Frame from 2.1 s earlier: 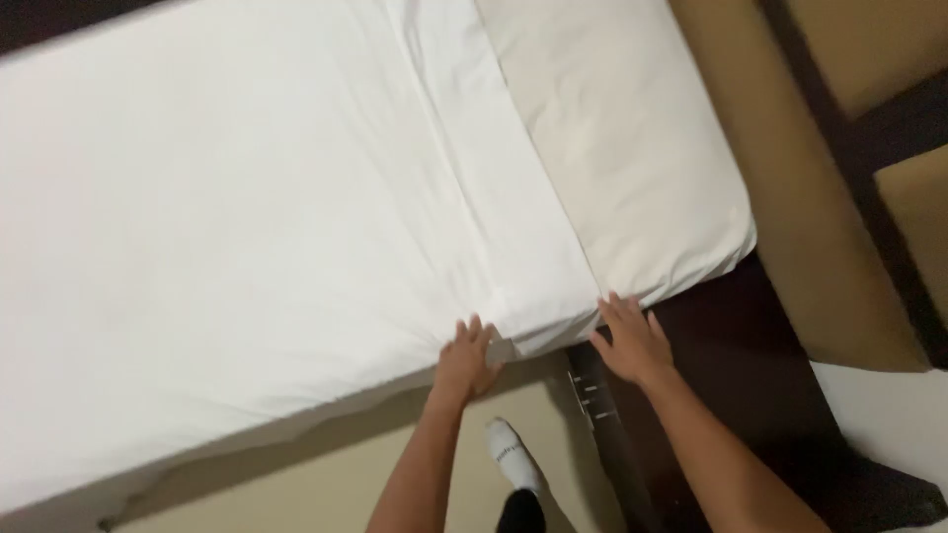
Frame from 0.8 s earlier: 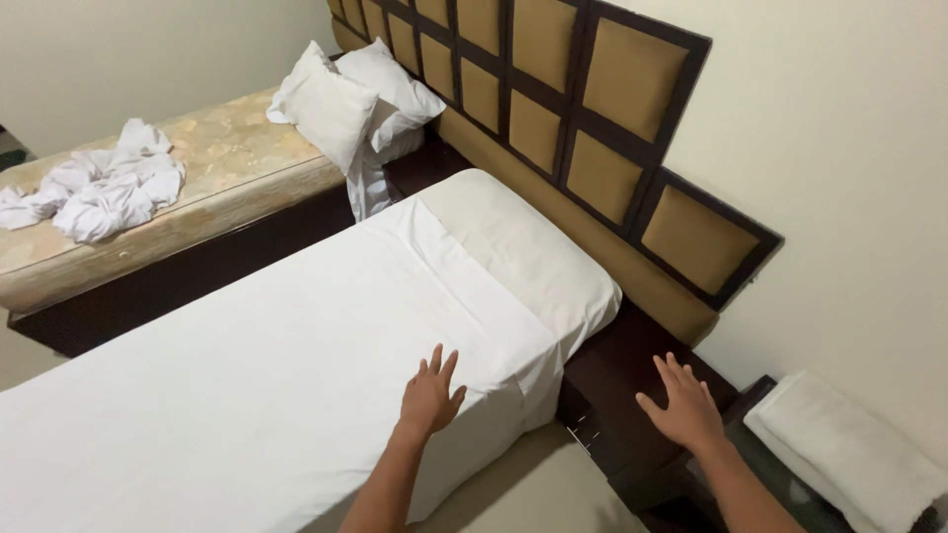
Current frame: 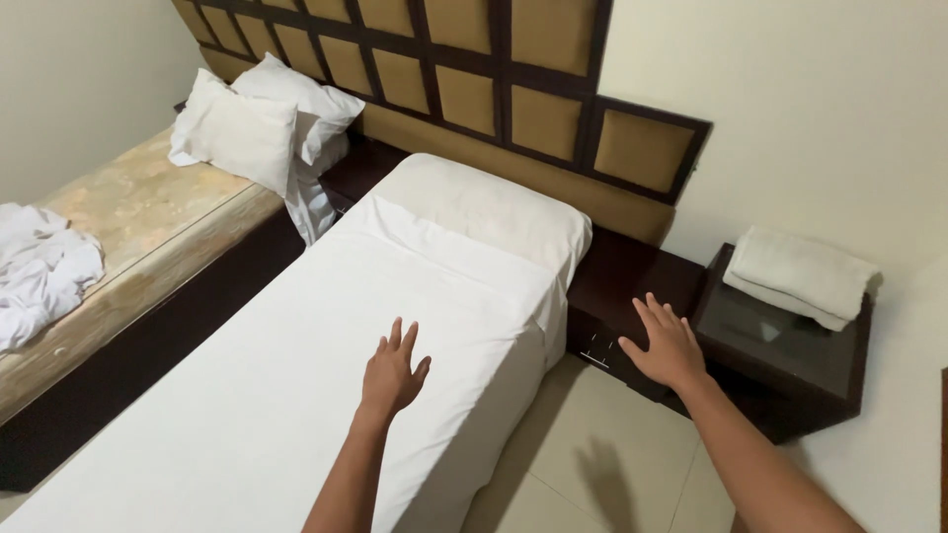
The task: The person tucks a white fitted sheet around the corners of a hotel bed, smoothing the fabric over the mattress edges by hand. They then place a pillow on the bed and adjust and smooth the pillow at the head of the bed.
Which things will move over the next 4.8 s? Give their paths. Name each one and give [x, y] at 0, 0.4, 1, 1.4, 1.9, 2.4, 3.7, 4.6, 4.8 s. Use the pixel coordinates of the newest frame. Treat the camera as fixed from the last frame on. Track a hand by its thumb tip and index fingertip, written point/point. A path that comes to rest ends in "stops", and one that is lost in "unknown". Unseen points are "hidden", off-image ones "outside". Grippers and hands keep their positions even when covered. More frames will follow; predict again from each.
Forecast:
left hand: [427, 361]/[413, 323] [417, 379]/[404, 339] [381, 484]/[373, 431] [326, 529]/[321, 471] outside outside outside outside outside
right hand: [624, 341]/[639, 299] [635, 378]/[654, 334] [632, 520]/[663, 468] outside/[619, 523] outside outside outside outside outside

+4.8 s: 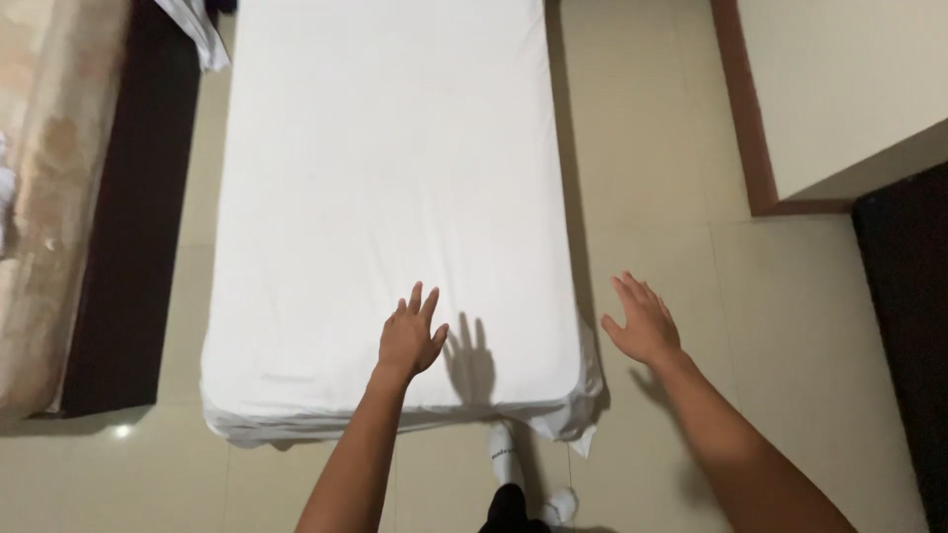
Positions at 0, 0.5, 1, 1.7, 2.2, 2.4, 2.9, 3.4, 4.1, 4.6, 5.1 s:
white bed sheet: [397, 170] [397, 170] [451, 223] [438, 242] [416, 243] [400, 245] [363, 256] [360, 265] [345, 291] [336, 298] [331, 316]
left hand: [445, 328]/[434, 289] [486, 347]/[479, 314] [504, 350]/[484, 309] [499, 347]/[480, 307] [498, 332]/[479, 294] [493, 329]/[477, 290] [477, 309]/[462, 271] [473, 307]/[458, 269] [471, 335]/[477, 308] [470, 335]/[470, 325] [465, 349]/[468, 341]
right hand: [605, 317]/[617, 277] [567, 328]/[571, 297] [522, 336]/[536, 304] [520, 329]/[533, 297] [522, 316]/[532, 285] [518, 314]/[529, 284] [504, 292]/[515, 267] [507, 291]/[518, 275] [494, 334]/[498, 312] [502, 333]/[498, 321] [500, 349]/[498, 339]

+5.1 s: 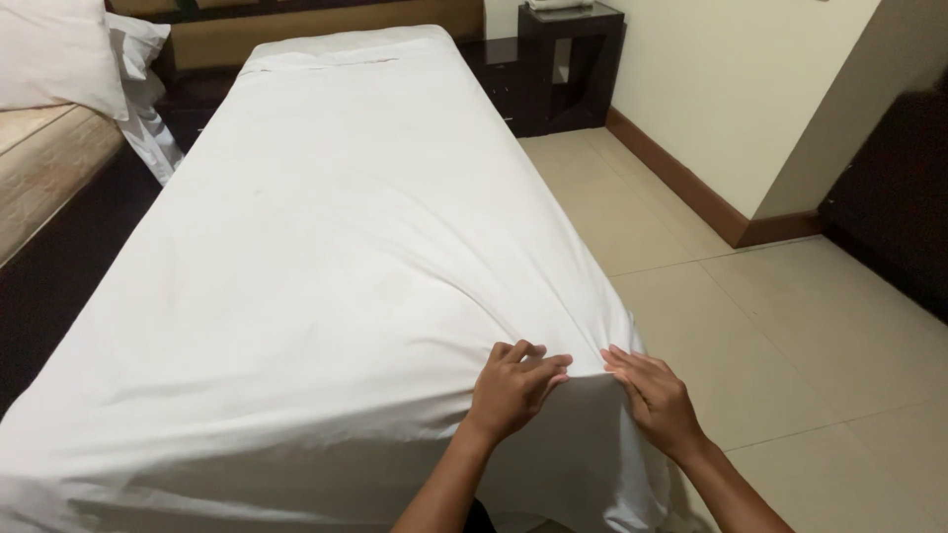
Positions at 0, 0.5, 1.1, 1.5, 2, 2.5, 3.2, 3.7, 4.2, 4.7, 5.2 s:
white bed sheet: [348, 249] [355, 251] [352, 258] [357, 259] [349, 271] [345, 274] [345, 277] [349, 281] [338, 278] [324, 282] [316, 269]
left hand: [567, 378]/[566, 362] [515, 376]/[511, 348] [507, 376]/[511, 366] [513, 384]/[517, 373] [489, 394]/[480, 380] [408, 405]/[414, 392] [405, 426]/[408, 415] [309, 433]/[301, 400] [290, 453]/[295, 430] [289, 450]/[295, 425] [227, 453]/[210, 421]
right hand: [617, 374]/[605, 365] [620, 371]/[607, 359] [608, 363]/[600, 351] [590, 370]/[589, 353] [510, 385]/[483, 360] [513, 386]/[478, 366] [444, 430]/[424, 391] [437, 404]/[409, 388] [423, 404]/[413, 387] [317, 468]/[287, 420] [297, 425]/[261, 410]

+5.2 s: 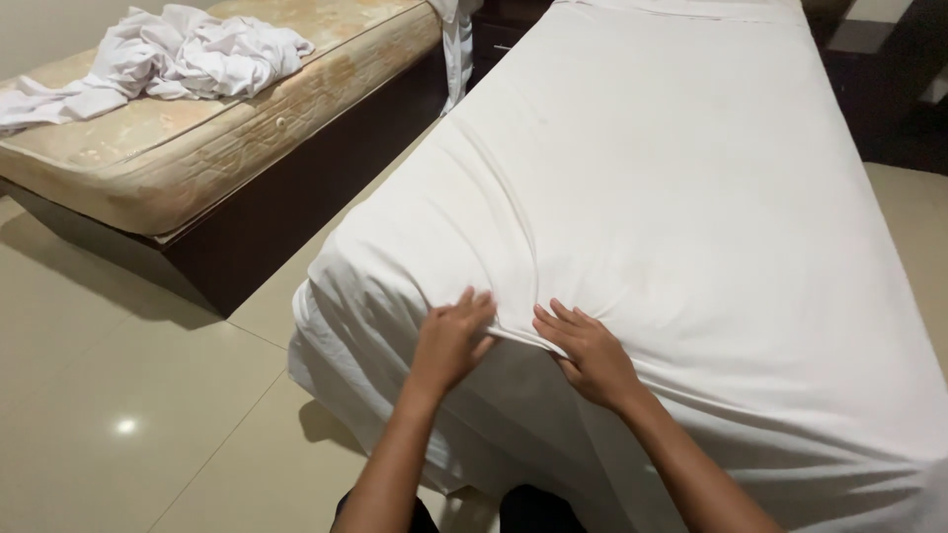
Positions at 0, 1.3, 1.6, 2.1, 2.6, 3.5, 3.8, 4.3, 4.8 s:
white bed sheet: [644, 222] [600, 208] [597, 212] [592, 213] [572, 216] [566, 213] [546, 214] [533, 226] [540, 228]
left hand: [493, 338]/[493, 306] [388, 309]/[398, 279] [369, 312]/[386, 294] [378, 299]/[384, 284] [371, 295]/[378, 286] [337, 302]/[331, 273] [338, 288]/[342, 257] [334, 280]/[335, 276] [321, 309]/[319, 308]
right hand: [552, 350]/[533, 320] [441, 331]/[445, 291] [449, 322]/[437, 306] [383, 373]/[370, 375] [404, 319]/[408, 281] [407, 309]/[402, 276] [402, 322]/[398, 275] stops

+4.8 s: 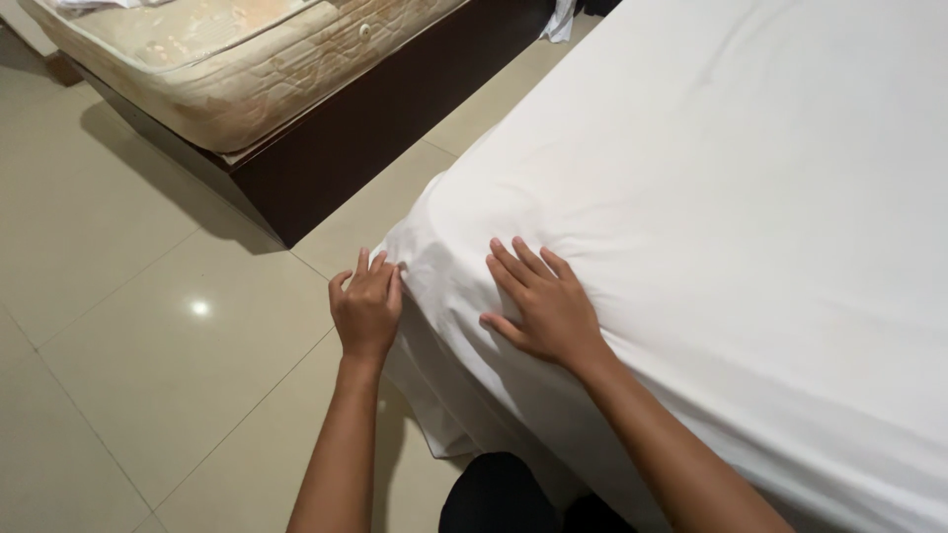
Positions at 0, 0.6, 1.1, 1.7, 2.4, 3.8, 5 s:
white bed sheet: [711, 222] [766, 231] [847, 251] [862, 261] [879, 270] [937, 272] [914, 304]
left hand: [393, 272]/[390, 270] [478, 303]/[491, 281] [477, 306]/[492, 289] [572, 360]/[585, 304] [592, 359]/[600, 331] [698, 407]/[728, 399] [775, 463]/[803, 460]
right hand: [483, 319]/[491, 257] [504, 308]/[494, 284] [573, 346]/[563, 317] [577, 355]/[569, 319] [651, 396]/[639, 365] [766, 447]/[764, 400] outside/[924, 513]

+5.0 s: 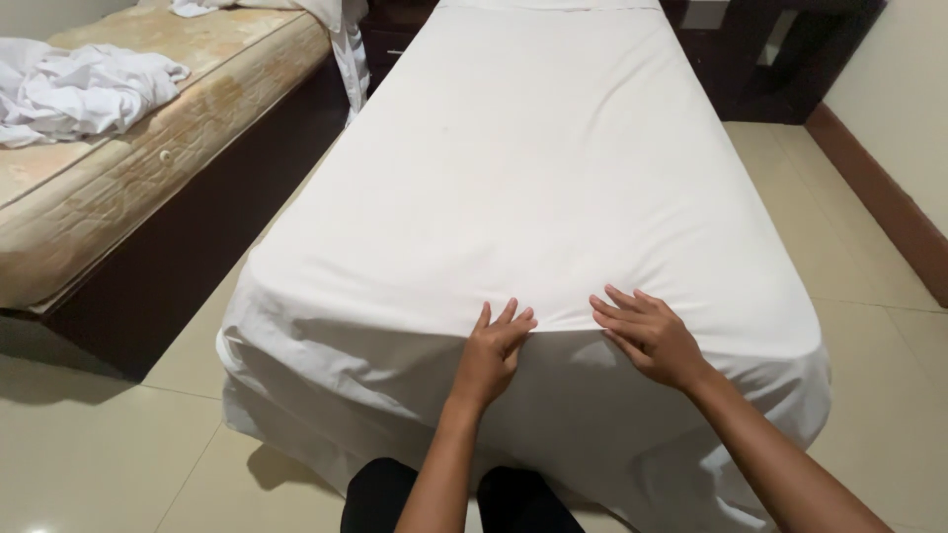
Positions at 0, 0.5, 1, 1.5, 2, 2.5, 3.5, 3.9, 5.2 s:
white bed sheet: [530, 207] [528, 200] [519, 184] [514, 178] [515, 177] [532, 182] [561, 187] [563, 185] [568, 191]
left hand: [522, 335]/[534, 324] [522, 334]/[535, 323] [592, 312]/[592, 293] [581, 318]/[590, 307] [580, 317]/[590, 311] [629, 340]/[626, 309] [736, 346]/[738, 337] [809, 367]/[829, 328] [675, 353]/[664, 305]
right hand: [607, 333]/[593, 316] [611, 338]/[597, 324] [607, 322]/[594, 307] [644, 322]/[632, 298] [651, 321]/[640, 303] [668, 335]/[654, 312] [787, 355]/[773, 336] [835, 358]/[833, 315] [725, 367]/[733, 322]

